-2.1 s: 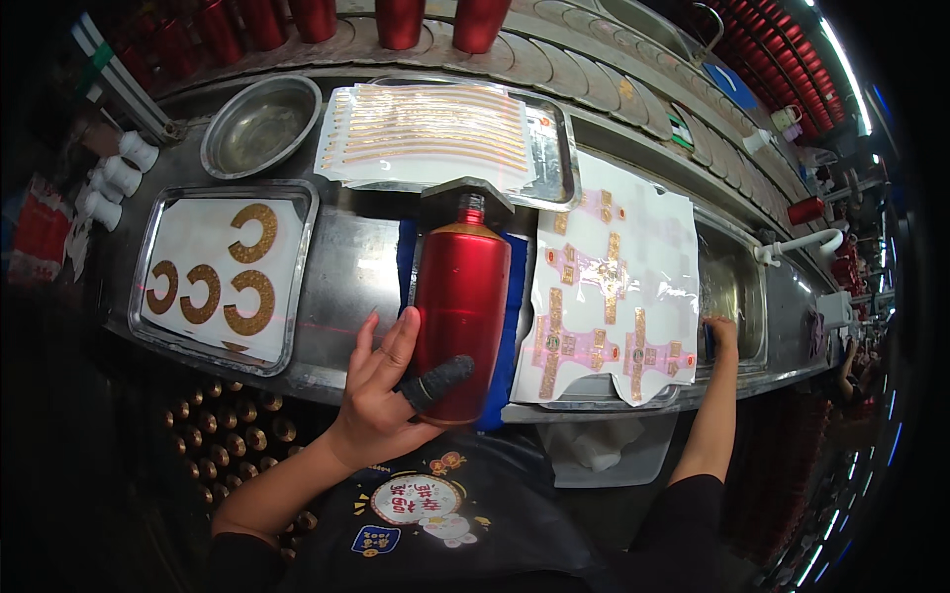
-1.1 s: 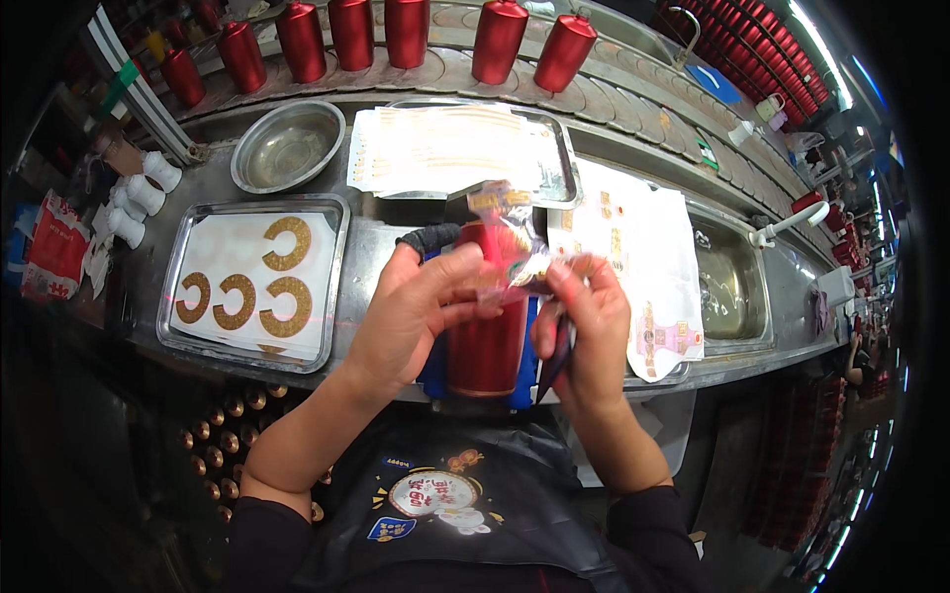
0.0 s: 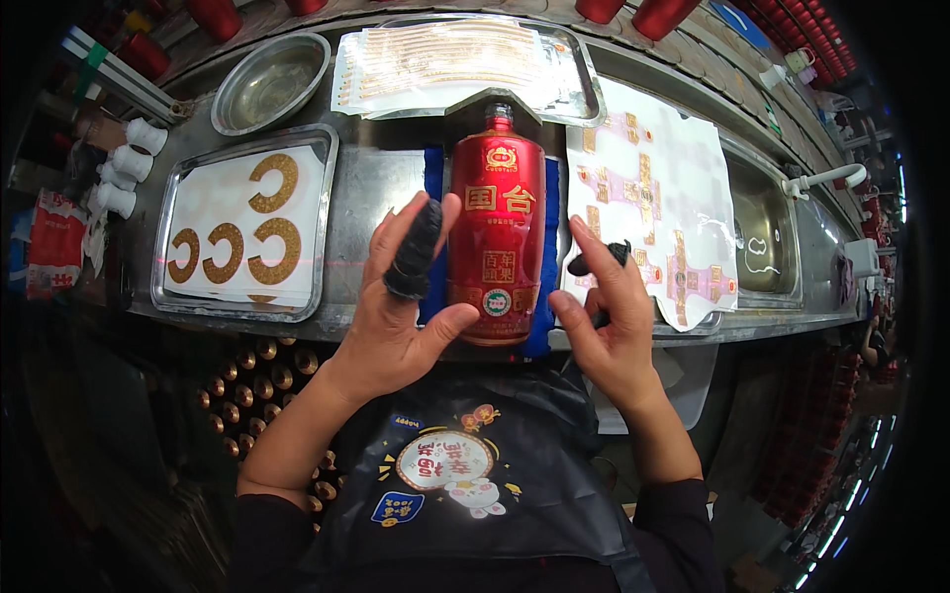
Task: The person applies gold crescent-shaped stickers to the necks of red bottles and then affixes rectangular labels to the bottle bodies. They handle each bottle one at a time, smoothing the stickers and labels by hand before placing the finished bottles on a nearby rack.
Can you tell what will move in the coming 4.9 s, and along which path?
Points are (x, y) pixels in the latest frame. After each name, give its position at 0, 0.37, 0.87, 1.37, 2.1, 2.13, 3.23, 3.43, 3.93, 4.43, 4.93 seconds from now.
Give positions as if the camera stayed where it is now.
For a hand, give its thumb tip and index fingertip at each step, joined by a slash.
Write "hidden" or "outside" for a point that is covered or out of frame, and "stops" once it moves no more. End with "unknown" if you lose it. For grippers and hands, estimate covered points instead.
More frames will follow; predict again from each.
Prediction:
red bottle with gold shoulder: (496, 230) (497, 226) (497, 225) (495, 225) (494, 233) (494, 233) (494, 230) (494, 231) (496, 229) (493, 229) (484, 254)
gold-lettered label decal: (499, 237) (498, 234) (500, 237) (497, 238) (499, 235) (499, 234) (497, 231) (496, 232) (500, 231) (498, 236) (488, 296)
dark blue squeegee card: (600, 314) hidden hidden hidden hidden hidden hidden hidden (568, 282) (561, 298) hidden
left hand: (471, 313)/(448, 217) (480, 320)/(479, 215) (485, 323)/(489, 217) (484, 324)/(487, 219) (478, 315)/(471, 203) (475, 316)/(469, 203) (476, 321)/(472, 205) (476, 323)/(472, 206) (475, 315)/(464, 201) (478, 324)/(478, 206) (475, 327)/(436, 181)
right hand: (555, 297)/(575, 228) (506, 331)/(512, 234) (498, 313)/(505, 213) (503, 306)/(507, 200) (515, 286)/(523, 182) (519, 285)/(526, 185) (515, 319)/(528, 206) (518, 316)/(524, 209) (533, 306)/(541, 211) (562, 312)/(579, 269) (479, 215)/(458, 178)

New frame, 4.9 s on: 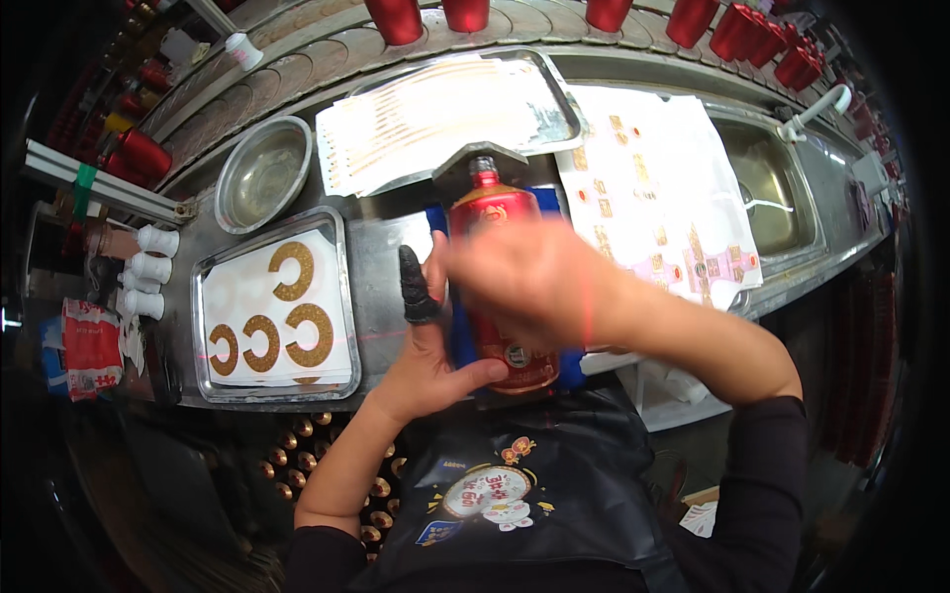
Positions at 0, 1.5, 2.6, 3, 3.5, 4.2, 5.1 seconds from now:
red bottle with gold shoulder: (502, 304) (501, 282) stops
gold-lettered label decal: (514, 344) (504, 293) (501, 288) (529, 284) stops
dark blue squeegee card: hidden (527, 347) (589, 321) (509, 393) (595, 333) (462, 393) (539, 372)
left hand: (508, 374)/(440, 246) (527, 406)/(468, 289) (523, 377)/(467, 283) (529, 375)/(463, 291) (506, 339)/(439, 281) (412, 340)/(397, 287) (534, 377)/(485, 298)
right hand: (485, 277)/(455, 251) (547, 362)/(527, 361) (578, 323)/(592, 309) (518, 396)/(508, 375) (575, 341)/(590, 324) (489, 411)/(453, 402) (556, 358)/(545, 346)

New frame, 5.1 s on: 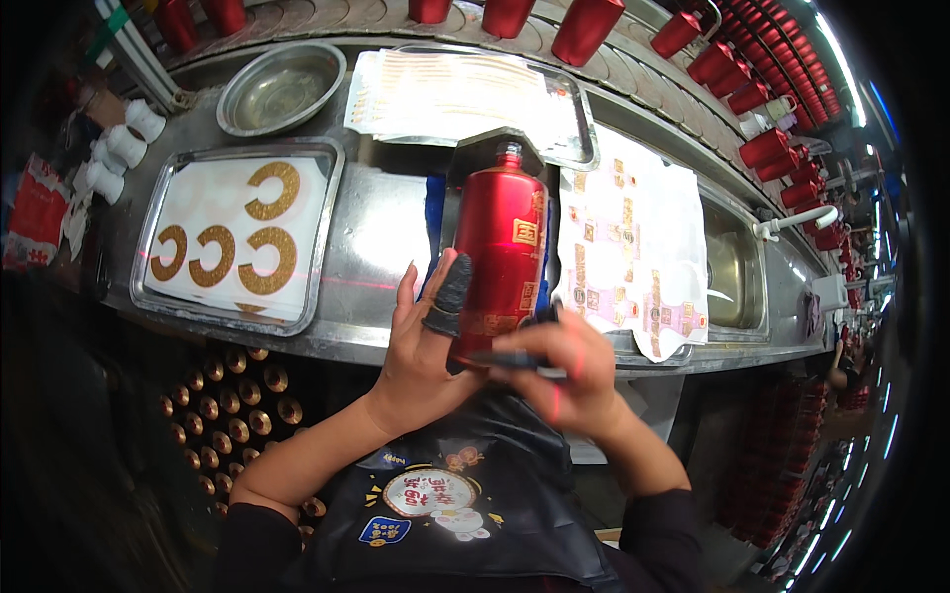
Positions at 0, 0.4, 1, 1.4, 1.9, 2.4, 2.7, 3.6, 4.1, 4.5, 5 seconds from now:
red bottle with gold shoulder: (500, 255) (500, 256) (493, 259) (484, 263) (492, 260) (497, 260) (499, 262) (504, 263) (535, 254) (235, 502) outside
gold-lettered label decal: (525, 264) (519, 263) (493, 261) (460, 265) (469, 259) (493, 258) (498, 260) (505, 262) (543, 245) hidden hidden
dark blue squeegee card: (505, 357) (505, 358) (509, 348) (509, 380) (571, 325) (536, 347) (574, 363) (618, 241) (562, 349) hidden hidden
left hand: (491, 365)/(476, 269) (485, 369)/(467, 277) (471, 368)/(462, 273) (464, 367)/(453, 272) (473, 366)/(460, 271) (464, 337)/(453, 270) (448, 319)/(447, 264) (478, 133)/(470, 161) (523, 124)/(502, 127) (213, 515)/(186, 502) outside
right hand: (522, 349)/(519, 332) (510, 324)/(512, 312) (526, 334)/(524, 333) (506, 384)/(520, 366) (559, 317)/(567, 313) (498, 364)/(537, 333) (577, 316)/(570, 312) (615, 242)/(624, 220) (507, 356)/(559, 264) (409, 359)/(332, 333) (438, 265)/(439, 253)

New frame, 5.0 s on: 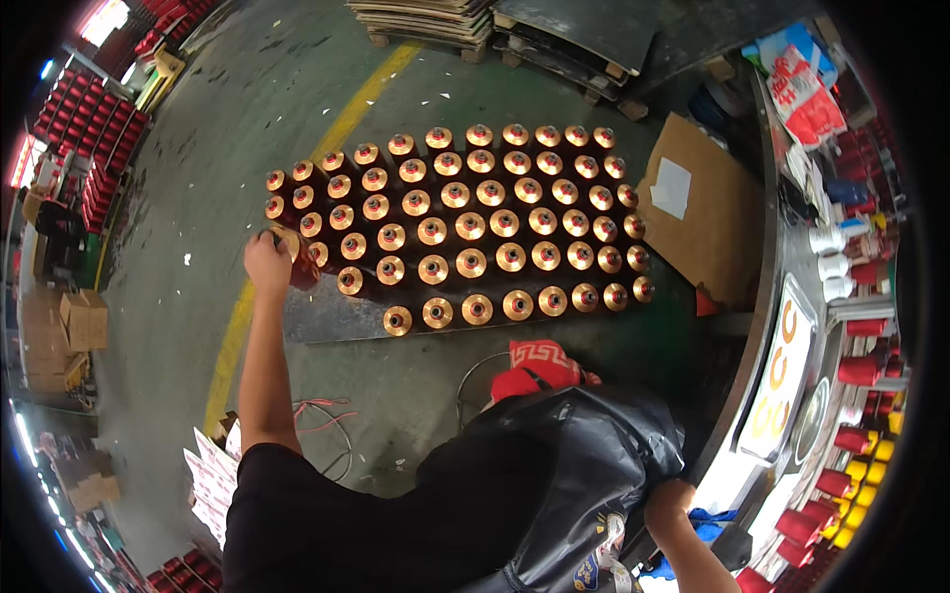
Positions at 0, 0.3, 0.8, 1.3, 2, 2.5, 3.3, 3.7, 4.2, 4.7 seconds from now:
red bottle with gold shoulder: (294, 258) (319, 291) (317, 293) hidden hidden hidden hidden hidden hidden hidden
dark blue squeegee card: hidden hidden hidden hidden hidden hidden (763, 558) (745, 581) outside hidden
red metallic bottle: hidden hidden hidden hidden (841, 429) (835, 450) (842, 444) (830, 463) (828, 463) (792, 479)
red metallic bottle: hidden hidden hidden hidden hidden hidden (794, 553) (778, 570) outside outside
left hand: (285, 241)/(275, 245) (309, 285)/(303, 290) (315, 289)/(305, 293) (537, 205)/(531, 209) (865, 435)/(868, 409) (864, 440)/(860, 436) (856, 469)/(865, 445) (846, 475)/(846, 460) (858, 431)/(851, 447) (831, 442)/(819, 452)
right hand: (657, 497)/(661, 496) (666, 505)/(672, 506) (651, 515)/(654, 515) (644, 523)/(646, 519) (650, 592)/(653, 589) (664, 585)/(669, 585) (788, 549)/(776, 573) (771, 569)/(759, 591) outside (744, 493)/(776, 515)

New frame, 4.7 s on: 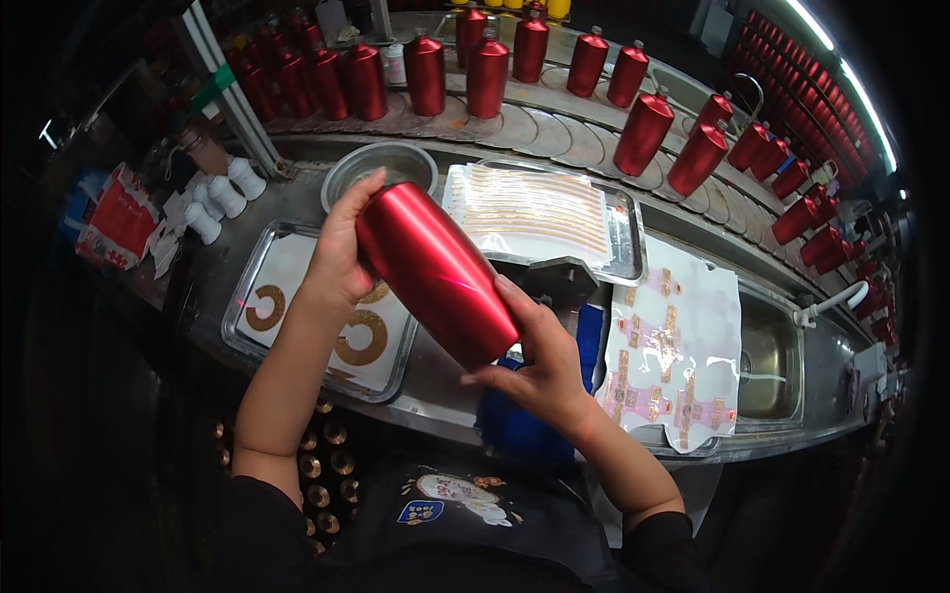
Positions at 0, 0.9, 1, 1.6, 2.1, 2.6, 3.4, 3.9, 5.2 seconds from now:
dark blue squeegee card: hidden hidden hidden (557, 365) (500, 425) (415, 458) (528, 355) (488, 361) (481, 356)
red metallic bottle: (433, 274) (454, 308) (454, 308) (454, 308) (454, 308) (454, 308) (454, 308) (446, 304) (444, 301)
gold crescent sticker: (371, 288) (367, 268) (347, 263) (298, 255) (281, 246) (357, 386) (480, 318) (465, 312) (461, 305)
left hand: (375, 176)/(404, 188) (346, 286)/(307, 253) (324, 280)/(290, 252) (275, 252)/(259, 249) (270, 243)/(258, 244) (319, 361)/(311, 316) (405, 305)/(384, 267) (423, 304)/(413, 257) (426, 338)/(414, 294)
right hand: (466, 378)/(506, 276) (531, 385)/(551, 324) (535, 379)/(555, 320) (539, 367)/(552, 315) (472, 428)/(466, 388) (389, 393)/(387, 386) (509, 292)/(513, 239) (465, 301)/(496, 239) (454, 307)/(485, 235)

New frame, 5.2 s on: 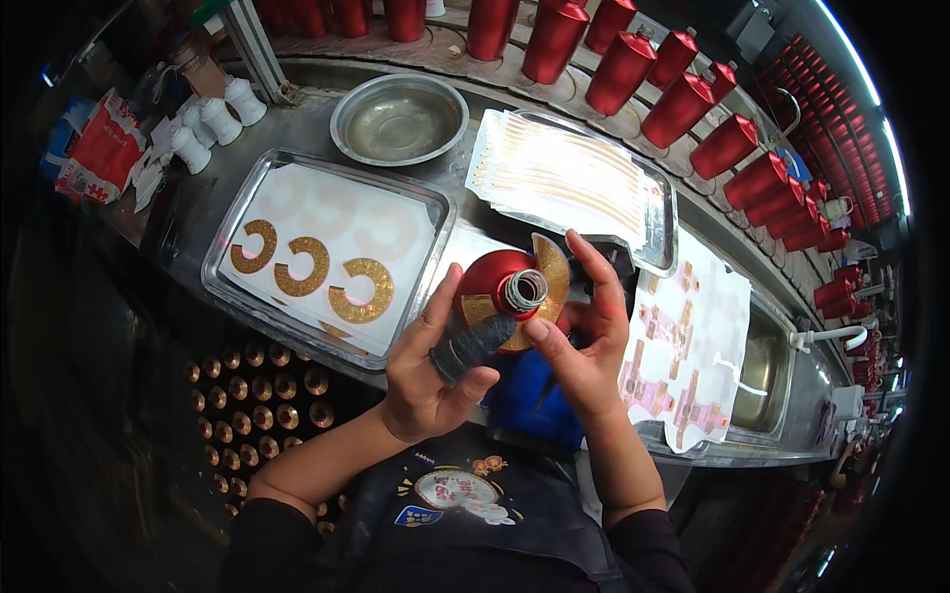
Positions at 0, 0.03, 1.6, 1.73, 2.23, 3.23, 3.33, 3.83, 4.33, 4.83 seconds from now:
dark blue squeegee card: (549, 385) (549, 385) hidden hidden hidden hidden hidden (589, 329) (571, 279) (529, 350)
red metallic bottle: (505, 302) (504, 302) (443, 283) (462, 290) (484, 311) (481, 320) (480, 322) (489, 321) (490, 323) (509, 314)
gold crescent sticker: (528, 316) (527, 315) (457, 303) (477, 317) (490, 329) (508, 329) (507, 330) (514, 334) (505, 333) (505, 317)
left hand: (500, 369)/(481, 302) (497, 365)/(481, 303) (440, 328)/(429, 220) (460, 366)/(454, 246) (472, 382)/(506, 260) (500, 352)/(509, 277) (500, 352)/(509, 277) (504, 359)/(510, 273) (499, 374)/(505, 269) (515, 363)/(503, 269)
right hand: (528, 326)/(570, 239) (526, 326)/(569, 238) (516, 293)/(532, 216) (522, 310)/(544, 230) (533, 318)/(557, 242) (526, 335)/(531, 290) (517, 334)/(530, 289) (600, 282)/(588, 273) (566, 296)/(579, 270) (521, 388)/(514, 373)

